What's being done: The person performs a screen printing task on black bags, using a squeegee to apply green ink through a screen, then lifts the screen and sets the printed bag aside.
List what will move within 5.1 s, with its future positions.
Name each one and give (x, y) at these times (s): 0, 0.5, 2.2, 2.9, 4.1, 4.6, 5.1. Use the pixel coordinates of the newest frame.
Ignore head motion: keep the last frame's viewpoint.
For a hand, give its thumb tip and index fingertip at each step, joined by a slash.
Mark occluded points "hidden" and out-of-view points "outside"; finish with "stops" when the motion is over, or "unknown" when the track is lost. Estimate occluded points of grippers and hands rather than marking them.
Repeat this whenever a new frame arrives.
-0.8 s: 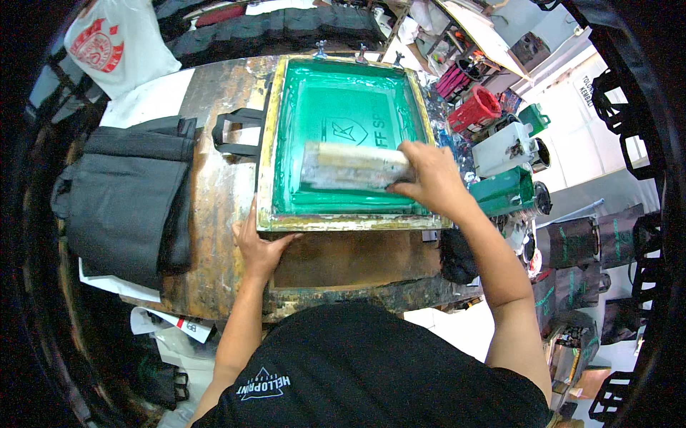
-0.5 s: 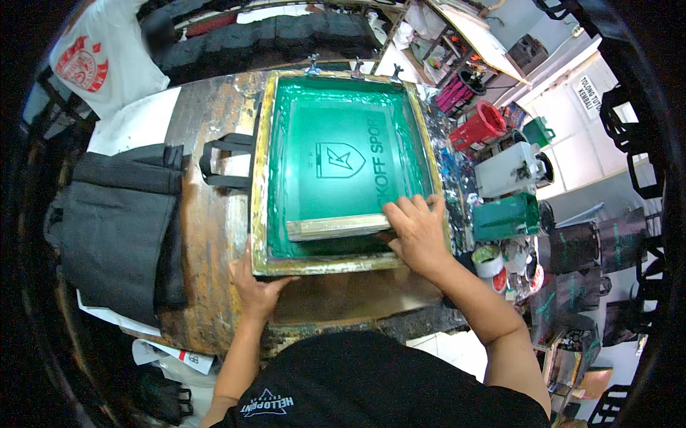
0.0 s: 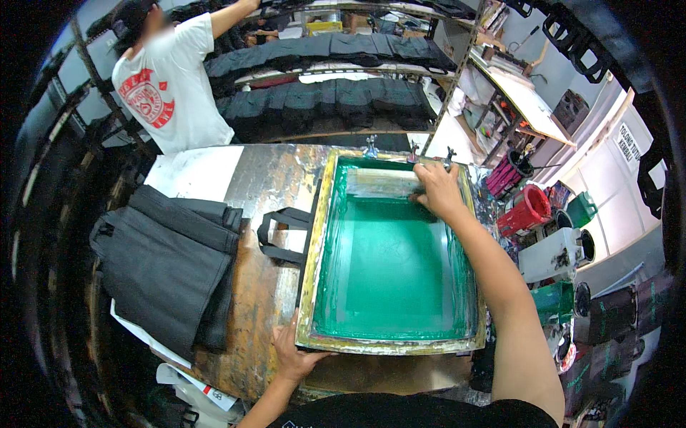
wooden squeegee: (386, 183) (386, 166) (373, 326) (400, 284) (411, 113) (423, 96) (416, 106)
screen printing frame with green mesh: (391, 257) (394, 257) (397, 261) (424, 247) (412, 161) (414, 153) (410, 154)
black tote bag with green logo: (289, 235) (289, 235) (289, 235) (289, 235) (244, 230) (216, 200) (216, 200)
left hand: (334, 351)/(296, 311) (330, 348)/(296, 309) (358, 346)/(337, 316) (311, 308)/(263, 262) (134, 200)/(126, 189) (219, 301)/(193, 294) (194, 289)/(191, 288)
right hand: (416, 199)/(417, 173) (415, 179)/(417, 153) (411, 333)/(408, 315) (434, 301)/(454, 268) (467, 125)/(489, 104) (483, 121)/(497, 89) (481, 126)/(498, 112)

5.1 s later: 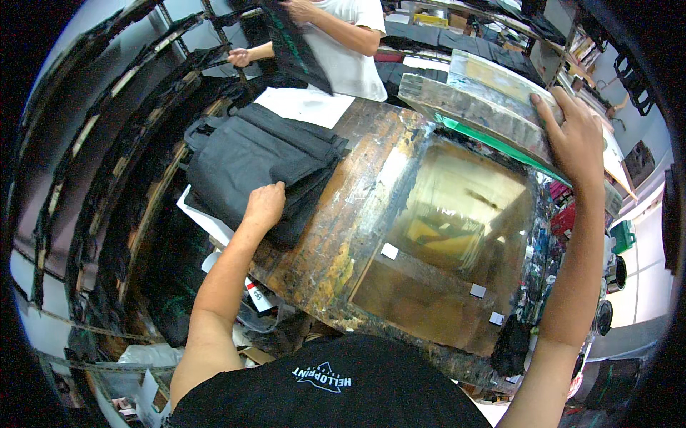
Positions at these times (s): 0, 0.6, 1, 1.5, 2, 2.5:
plain black tote bag: (260, 163) (262, 165) (347, 171) (432, 210) (461, 216) (462, 221)
left hand: (281, 193)/(277, 193) (282, 173)/(270, 177) (423, 177)/(414, 175) (429, 261)/(433, 234) (458, 267)/(466, 241) (474, 255)/(473, 232)
right hand: (538, 100)/(553, 100) (534, 100)/(550, 97) (537, 97)/(551, 93) (530, 85)/(546, 107) (525, 73)/(543, 104) (530, 80)/(548, 107)

